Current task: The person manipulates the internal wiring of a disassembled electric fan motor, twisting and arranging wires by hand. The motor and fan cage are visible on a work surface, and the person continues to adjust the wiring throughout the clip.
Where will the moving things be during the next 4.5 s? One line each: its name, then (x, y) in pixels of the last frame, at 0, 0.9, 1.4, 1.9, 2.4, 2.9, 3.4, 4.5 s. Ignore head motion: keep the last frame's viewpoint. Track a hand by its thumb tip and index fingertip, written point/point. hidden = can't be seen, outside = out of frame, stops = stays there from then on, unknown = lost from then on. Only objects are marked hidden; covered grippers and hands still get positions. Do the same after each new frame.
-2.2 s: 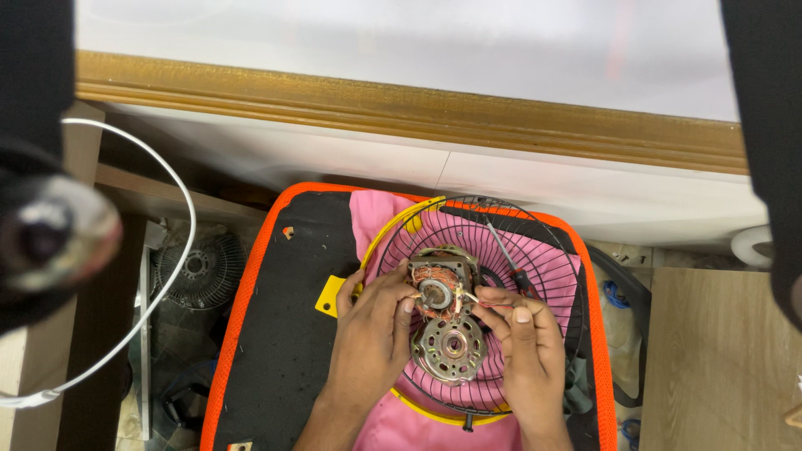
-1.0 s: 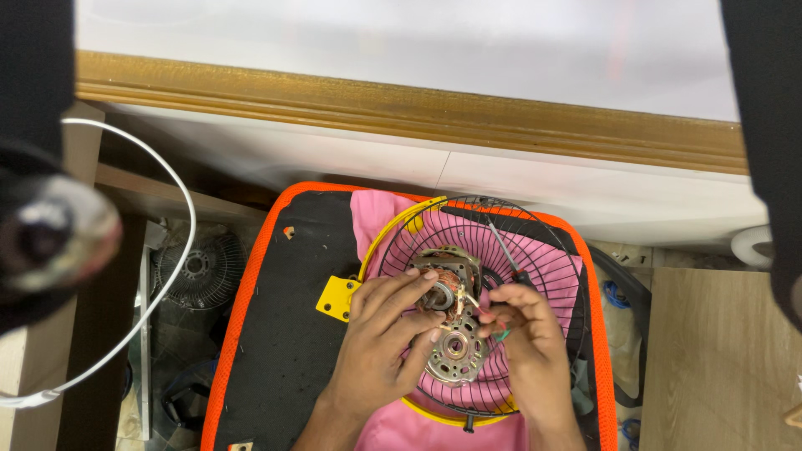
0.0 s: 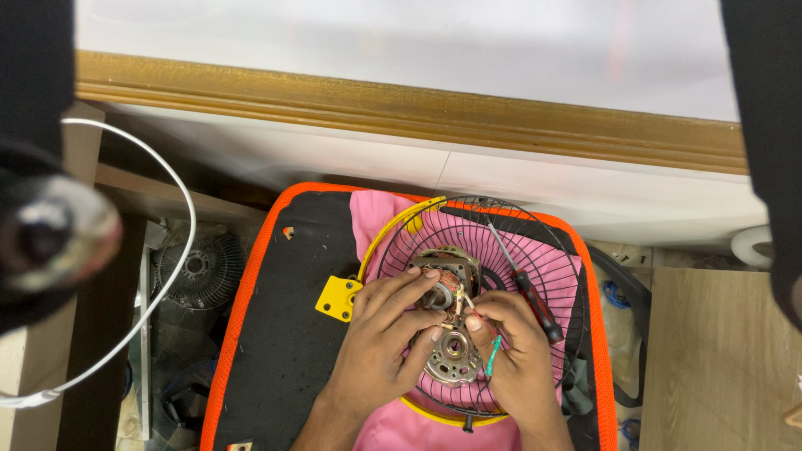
fan motor with copper windings: (446, 281) (441, 279) (439, 278) (437, 279) (431, 281) stops
motor lead wires with green tape: (495, 347) (477, 353) (497, 343) (481, 343) (481, 327) (473, 334) (491, 346) (452, 320)
left hand: (438, 334)/(438, 318) (459, 363)/(457, 355) (459, 353)/(455, 347) (458, 365)/(461, 356) (452, 346)/(458, 334) (442, 328)/(445, 317) (452, 350)/(450, 340) (433, 328)/(432, 315)
right hand: (468, 321)/(472, 310) (475, 320)/(471, 308) (475, 324)/(474, 306) (470, 325)/(472, 318) (466, 329)/(464, 323) (459, 336)/(458, 321) (469, 346)/(472, 319) (459, 332)/(462, 320)

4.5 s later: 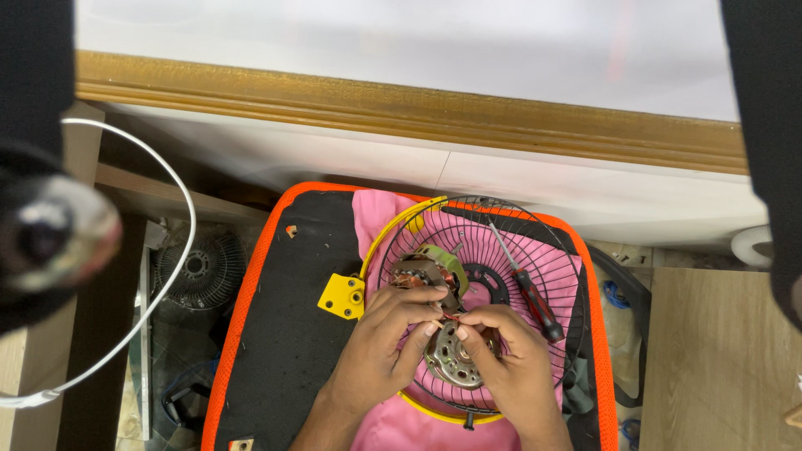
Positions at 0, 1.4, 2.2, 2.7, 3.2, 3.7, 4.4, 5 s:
fan motor with copper windings: (429, 277) (428, 278) (443, 294) (445, 290) (450, 294) (459, 304) (436, 342) (435, 342)
perforated metal motor end cap: (457, 357) (457, 357) (461, 365) (467, 356) (470, 353) (491, 346) (519, 337) (519, 337)
motor lead wires with green tape: (454, 319) (450, 339) (454, 321) (457, 310) (468, 311) (479, 329) (459, 340) (450, 338)
small cream insulation sleeve: hidden (440, 332) (437, 343) (408, 298) (407, 304) (395, 310) (400, 314) (416, 322)
left hand: (435, 327)/(433, 314) (438, 339)/(439, 326) (440, 344)/(439, 334) (411, 301)/(409, 288) (411, 310)/(409, 298) (404, 314)/(406, 301) (405, 319)/(412, 306) (417, 332)/(417, 314)
right hand: (460, 332)/(463, 319) (455, 330)/(452, 318) (450, 338)/(446, 316) (456, 319)/(455, 298) (469, 317)/(467, 299) (445, 333)/(473, 285) (439, 366)/(445, 305) (432, 367)/(440, 298)

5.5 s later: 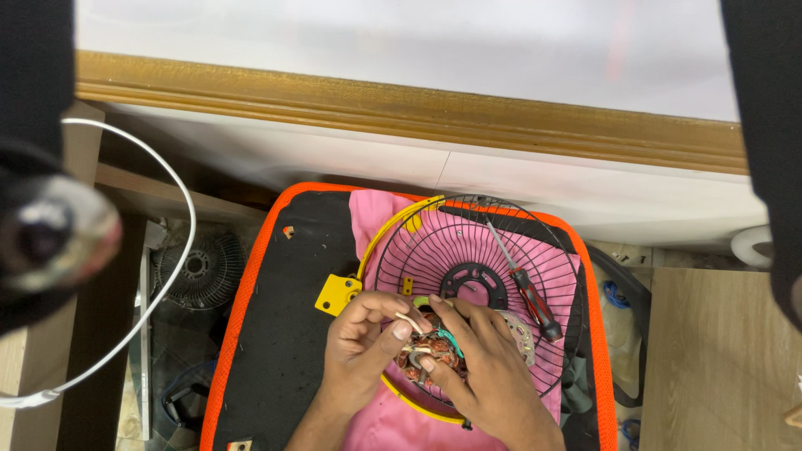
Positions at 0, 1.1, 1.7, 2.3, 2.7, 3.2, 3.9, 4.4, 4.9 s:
motor lead wires with green tape: (449, 340) (447, 341) (448, 342) (448, 342) (448, 342) (448, 351) (453, 342) (458, 344) (469, 339)
small cream insulation sleeve: (409, 322) (410, 337) (414, 337) (409, 332) (413, 339) (411, 341) (399, 321) (399, 319) (415, 319)
left hand: (403, 326)/(403, 314) (405, 343)/(399, 333) (417, 346)/(405, 327) (412, 342)/(411, 326) (421, 350)/(417, 331) (423, 349)/(421, 333) (414, 324)/(416, 316) (405, 323)/(420, 314) (409, 318)/(418, 330)
right hand: (431, 367)/(438, 299) (428, 367)/(438, 300) (429, 367)/(437, 301) (428, 366)/(438, 302) (428, 366)/(438, 301) (422, 383)/(430, 316) (423, 331)/(426, 326) (429, 336)/(429, 330) (439, 329)/(439, 334)

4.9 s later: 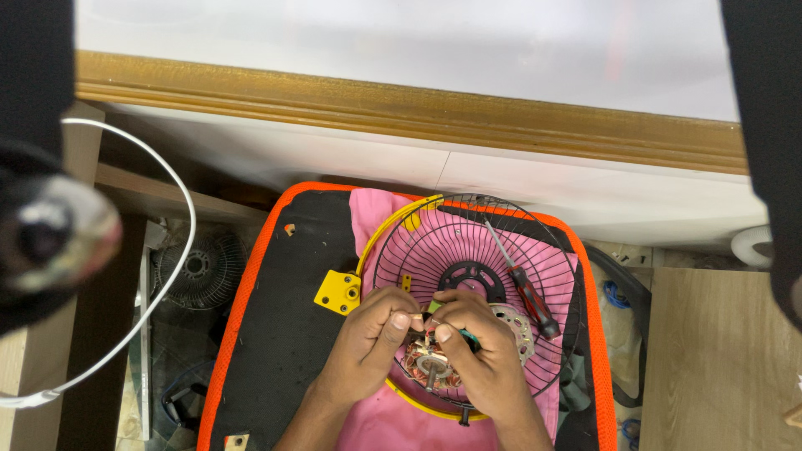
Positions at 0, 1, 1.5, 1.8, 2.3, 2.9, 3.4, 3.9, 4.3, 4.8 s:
motor lead wires with green tape: (466, 336) (451, 324) (452, 326) (461, 332) (458, 330) (462, 332) (464, 332) (468, 332) (475, 333) (467, 334)
small cream insulation sleeve: (412, 316) (406, 305) (404, 310) (428, 321) (425, 321) (419, 320) (428, 322) (437, 324) (446, 326) (429, 322)
left hand: (406, 314)/(415, 326) (403, 303)/(410, 306) (410, 311)/(412, 309) (429, 324)/(429, 313) (427, 320)/(426, 314) (418, 326)/(418, 316) (427, 323)/(425, 315) (440, 320)/(434, 317) (441, 331)/(444, 317) (426, 328)/(433, 312)
right hand: (437, 326)/(436, 330) (422, 318)/(428, 320) (423, 321)/(429, 321) (434, 330)/(439, 328) (440, 334)/(440, 323) (437, 331)/(439, 329) (439, 331)/(442, 330) (442, 329)/(444, 321) (448, 330)/(450, 324) (440, 335)/(443, 330)

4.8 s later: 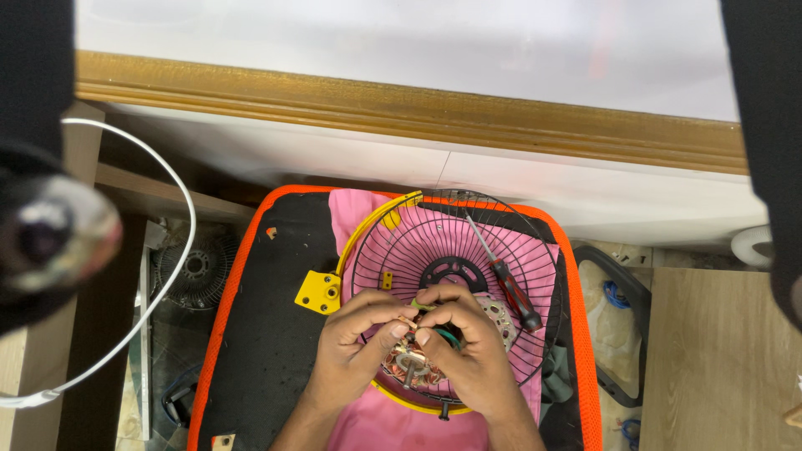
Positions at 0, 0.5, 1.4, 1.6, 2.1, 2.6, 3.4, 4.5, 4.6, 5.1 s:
left hand: (404, 328)/(412, 313) (408, 341)/(412, 327) (422, 345)/(422, 330) (421, 339)/(423, 321) (416, 343)/(420, 330) (421, 339)/(425, 328) (411, 334)/(414, 325) (407, 333)/(418, 324) (404, 334)/(417, 327) (408, 343)/(417, 327)

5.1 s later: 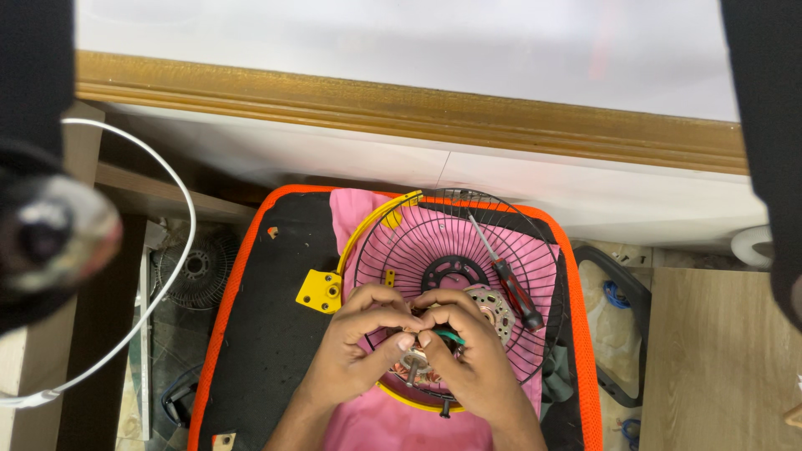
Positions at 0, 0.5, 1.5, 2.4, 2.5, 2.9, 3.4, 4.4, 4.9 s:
motor lead wires with green tape: (447, 336) (453, 336) (455, 334) (453, 338) (453, 338) (453, 338) (456, 338) (458, 338) (463, 338)
left hand: (409, 341)/(419, 324) (421, 337)/(421, 325) (422, 336)/(423, 325) (415, 337)/(419, 321) (415, 334)/(419, 323) (413, 326)/(415, 317) (416, 336)/(420, 317) (427, 339)/(428, 329) (433, 347)/(434, 333)
right hand: (420, 337)/(419, 329) (423, 337)/(420, 333) (428, 338)/(426, 331) (426, 340)/(427, 334) (426, 340)/(427, 333) (426, 339)/(427, 333) (428, 339)/(427, 331) (431, 343)/(430, 333) (438, 343)/(436, 337)

